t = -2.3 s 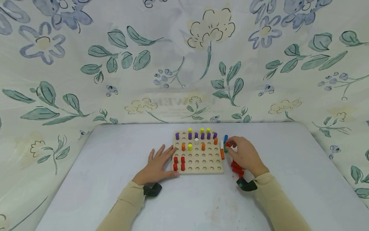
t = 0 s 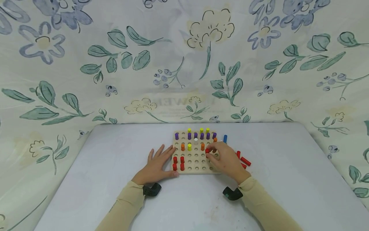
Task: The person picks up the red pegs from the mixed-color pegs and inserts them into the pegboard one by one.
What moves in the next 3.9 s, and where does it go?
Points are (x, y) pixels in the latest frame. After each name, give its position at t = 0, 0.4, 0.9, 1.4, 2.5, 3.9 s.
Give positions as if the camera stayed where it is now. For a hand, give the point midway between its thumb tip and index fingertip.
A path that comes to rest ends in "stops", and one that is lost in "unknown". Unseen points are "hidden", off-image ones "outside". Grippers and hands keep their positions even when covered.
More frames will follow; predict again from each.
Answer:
red wooden peg: (208, 151) (206, 151) (201, 155) (198, 155) (191, 157) (190, 159)
right hand: (197, 152) (195, 154) (191, 156) (188, 157) (181, 156) (180, 159)

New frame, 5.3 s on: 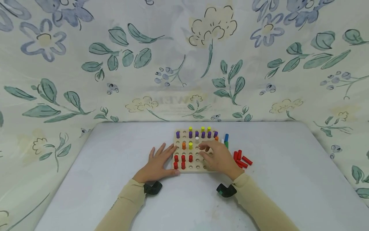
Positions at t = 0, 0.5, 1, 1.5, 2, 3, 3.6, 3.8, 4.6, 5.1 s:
right hand: (190, 150) (196, 145) (202, 140) (206, 139) (216, 141) (230, 142) (230, 146) (230, 147) (229, 151) (229, 152)

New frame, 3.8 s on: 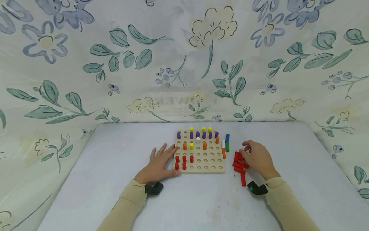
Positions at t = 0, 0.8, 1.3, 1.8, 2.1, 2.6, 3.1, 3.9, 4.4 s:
red wooden peg: (240, 156) (240, 156) (240, 155) (241, 154) (242, 151) (240, 152) (235, 151) (226, 153) (218, 154)
right hand: (231, 148) (230, 151) (230, 152) (231, 151) (231, 150) (230, 148) (227, 148) (218, 153) (210, 153)

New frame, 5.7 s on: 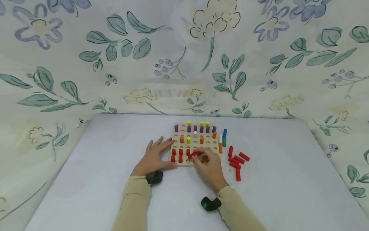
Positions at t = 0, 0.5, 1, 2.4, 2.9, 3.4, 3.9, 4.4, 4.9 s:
right hand: (183, 153) (181, 156) (179, 157) (203, 143) (213, 142) (219, 144) (222, 146) stops

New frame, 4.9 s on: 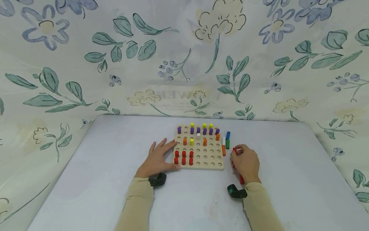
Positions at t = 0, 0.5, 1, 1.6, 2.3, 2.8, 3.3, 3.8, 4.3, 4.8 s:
red wooden peg: (235, 151) (232, 146) (227, 144) (219, 145) (211, 149) (209, 150) (206, 151) (202, 152) (200, 153) (199, 153)
right hand: (225, 149) (222, 145) (217, 143) (209, 145) (201, 148) (198, 149) (196, 150) (192, 151) stops

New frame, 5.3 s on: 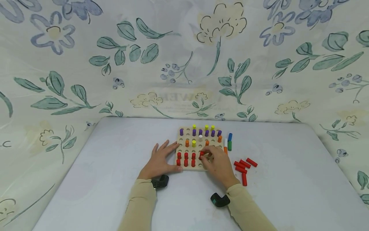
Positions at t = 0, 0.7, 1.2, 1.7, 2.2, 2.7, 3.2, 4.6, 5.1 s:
right hand: (192, 154) (191, 155) (190, 155) (194, 154) (206, 152) (219, 155) (231, 154) (240, 157) (240, 160)

